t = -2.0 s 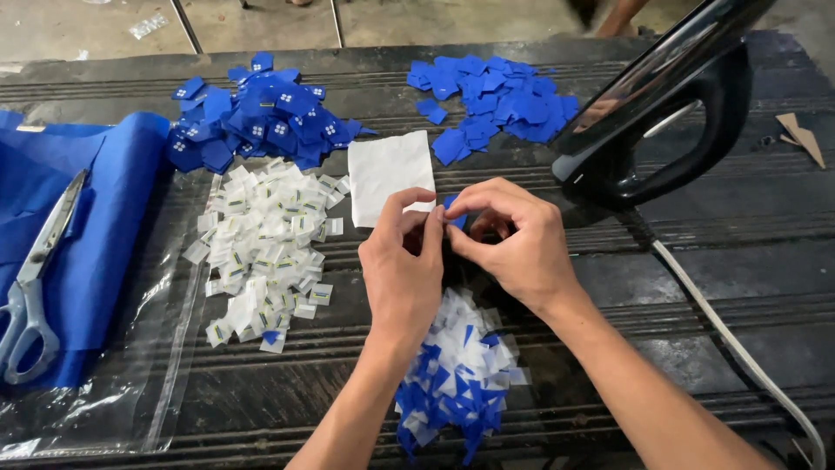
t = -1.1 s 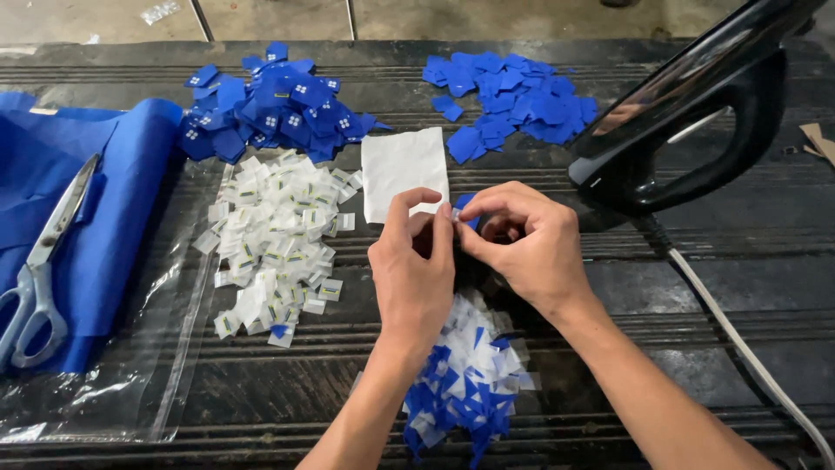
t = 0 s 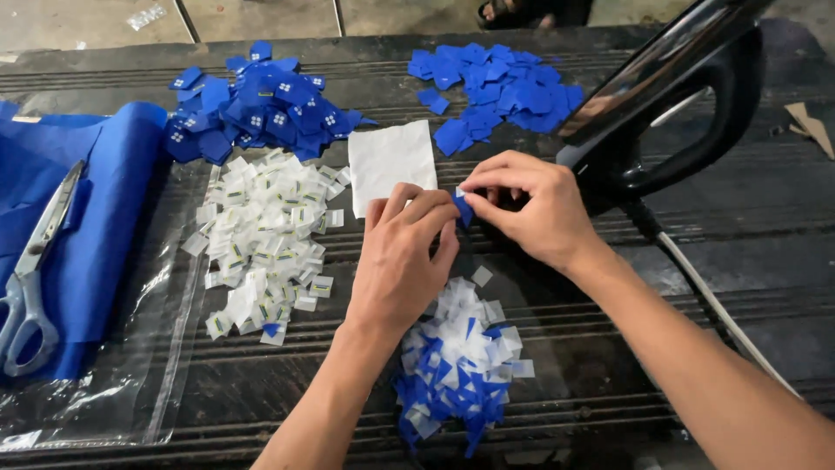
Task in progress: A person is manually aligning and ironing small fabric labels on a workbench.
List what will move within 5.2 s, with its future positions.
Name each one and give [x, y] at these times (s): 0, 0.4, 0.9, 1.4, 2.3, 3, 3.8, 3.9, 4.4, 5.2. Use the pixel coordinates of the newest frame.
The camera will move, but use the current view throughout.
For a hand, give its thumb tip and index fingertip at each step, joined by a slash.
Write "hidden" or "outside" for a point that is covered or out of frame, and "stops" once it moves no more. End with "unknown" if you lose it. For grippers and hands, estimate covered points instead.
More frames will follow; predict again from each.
right hand: [469, 195]/[464, 187] [467, 206]/[464, 188] [469, 202]/[462, 185] [463, 204]/[456, 179] [464, 206]/[458, 180] [467, 208]/[461, 180] [468, 205]/[464, 173] [465, 206]/[461, 176] [468, 206]/[462, 176] [478, 187]/[473, 169]

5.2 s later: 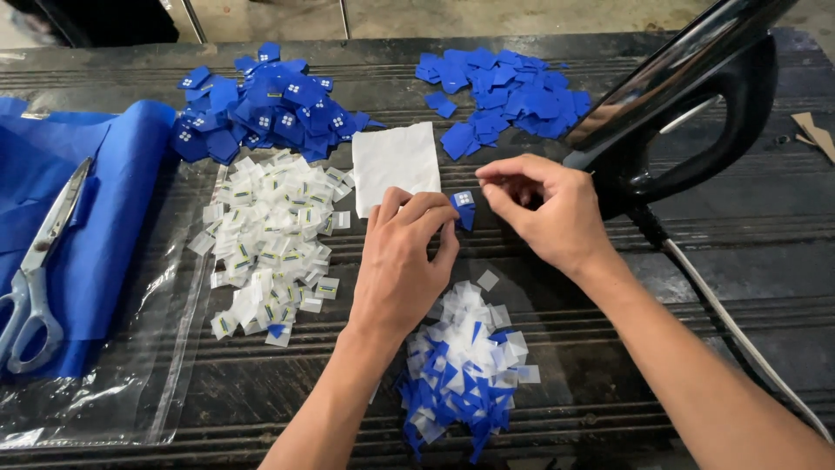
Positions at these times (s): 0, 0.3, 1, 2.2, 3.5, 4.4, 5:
white pressing sheet: [395, 167] [395, 167] [395, 167] [405, 156] [467, 206] [467, 222] [467, 222]
left hand: [449, 222]/[460, 218] [450, 221]/[460, 216] [450, 220]/[460, 215] [406, 196]/[420, 172] [429, 212]/[437, 197] [445, 222]/[439, 201] [443, 217]/[434, 187]
right hand: [485, 191]/[480, 173] [463, 205]/[457, 177] [465, 208]/[459, 181] [479, 179]/[474, 174] [489, 197]/[495, 202] [571, 187]/[588, 183] [712, 121]/[706, 128]

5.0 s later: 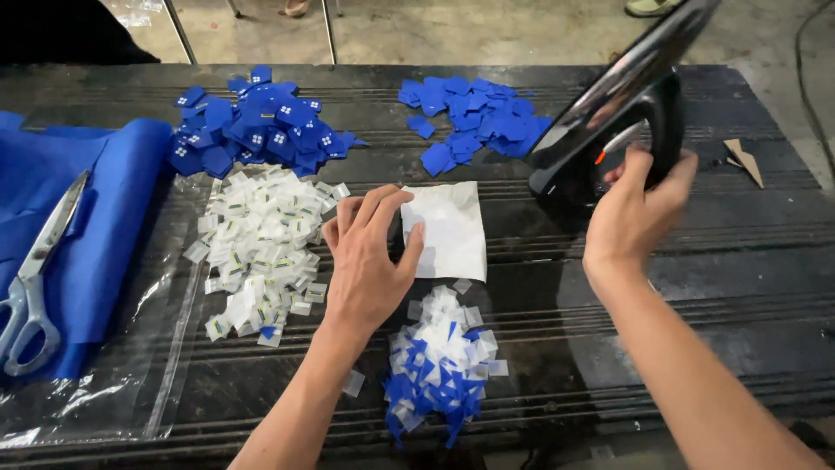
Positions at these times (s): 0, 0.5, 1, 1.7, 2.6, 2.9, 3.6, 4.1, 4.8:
black clothes iron: [613, 128] [581, 185] [554, 219] [551, 212] [555, 212] [565, 174] [601, 126] [608, 125] [612, 122]
left hand: [420, 227]/[412, 201] [414, 234]/[411, 213] [420, 235]/[414, 219] [422, 236]/[414, 218] [420, 237]/[413, 219] [419, 237]/[412, 221] [418, 236]/[411, 218] [417, 237]/[409, 219] [435, 280]/[438, 219]
right hand: [644, 148]/[641, 153] [550, 115]/[581, 167] [507, 182]/[557, 173] [501, 181]/[554, 185] [506, 184]/[559, 187] [542, 122]/[573, 136] [682, 106]/[653, 138] [684, 116]/[647, 145] [494, 215]/[500, 206]

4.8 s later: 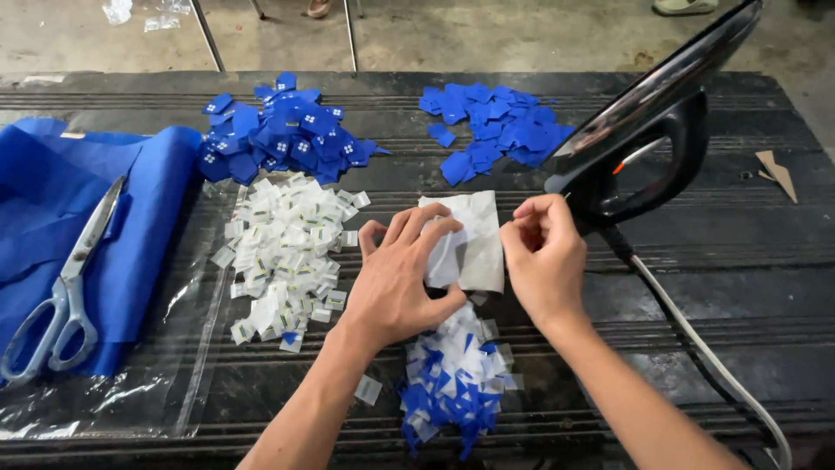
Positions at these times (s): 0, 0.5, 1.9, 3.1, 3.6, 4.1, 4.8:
white pressing sheet: [462, 242] [465, 240] [437, 189] [394, 202] [394, 211] [392, 216] [392, 200]
left hand: [454, 293]/[459, 232] [468, 279]/[459, 223] [408, 219]/[412, 189] [427, 235]/[431, 225] [382, 217]/[375, 197] [358, 212]/[349, 214] [425, 228]/[433, 209]
right hand: [514, 229]/[521, 220] [506, 237]/[512, 226] [461, 244]/[465, 240] [465, 238]/[474, 215] [463, 239]/[471, 210] [435, 265]/[430, 250] [483, 234]/[484, 211]

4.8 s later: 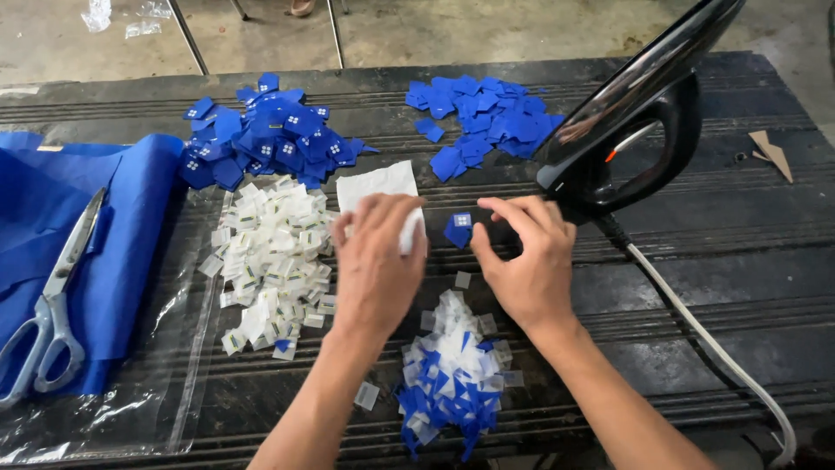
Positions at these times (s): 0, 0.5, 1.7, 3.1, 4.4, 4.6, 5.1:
small blue fabric piece: [458, 230] [456, 225] [452, 216] [451, 223] [449, 225] [444, 222] [439, 219]
left hand: [417, 226]/[423, 205] [453, 235]/[450, 218] [442, 222]/[436, 196] [445, 224]/[438, 196] [439, 220]/[434, 194] [435, 219]/[431, 197] [430, 216]/[424, 199]
right hand: [476, 228]/[476, 205] [463, 230]/[466, 214] [450, 229]/[453, 223] [447, 227]/[455, 220] [477, 219]/[468, 210] [477, 222]/[470, 212] [446, 292]/[442, 284]

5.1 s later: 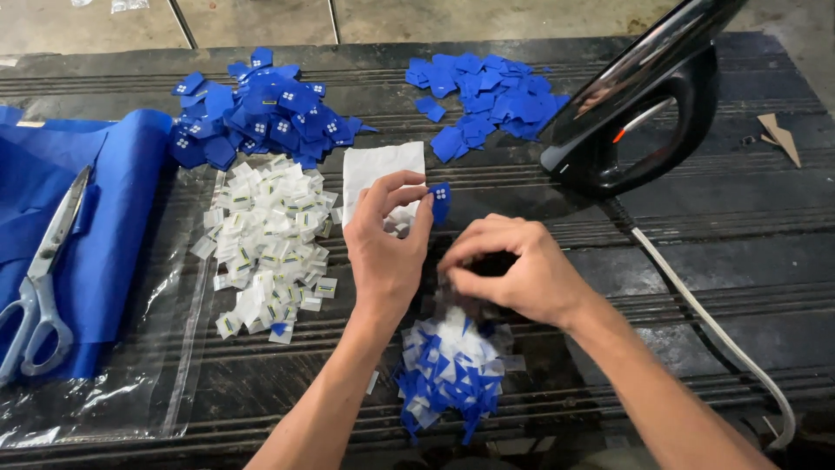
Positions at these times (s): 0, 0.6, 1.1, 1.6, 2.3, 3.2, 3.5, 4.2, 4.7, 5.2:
small blue fabric piece: hidden hidden hidden hidden hidden hidden [446, 138] [445, 138] [458, 130] [466, 134]
left hand: [430, 198]/[424, 180] [430, 201]/[426, 182] [429, 200]/[427, 183] [435, 200]/[423, 178] [437, 202]/[418, 173] [294, 97]/[291, 89] [300, 97]/[295, 86] [425, 187]/[428, 181] [413, 185]/[421, 162] [445, 200]/[449, 164]
right hand: [447, 276]/[442, 268] [450, 316]/[438, 314] [438, 204]/[459, 163] [458, 196]/[463, 172] [450, 209]/[458, 180] [466, 196]/[463, 178] [464, 195]/[458, 183] [435, 163]/[444, 149] [455, 150]/[452, 135] [476, 153]/[470, 140]

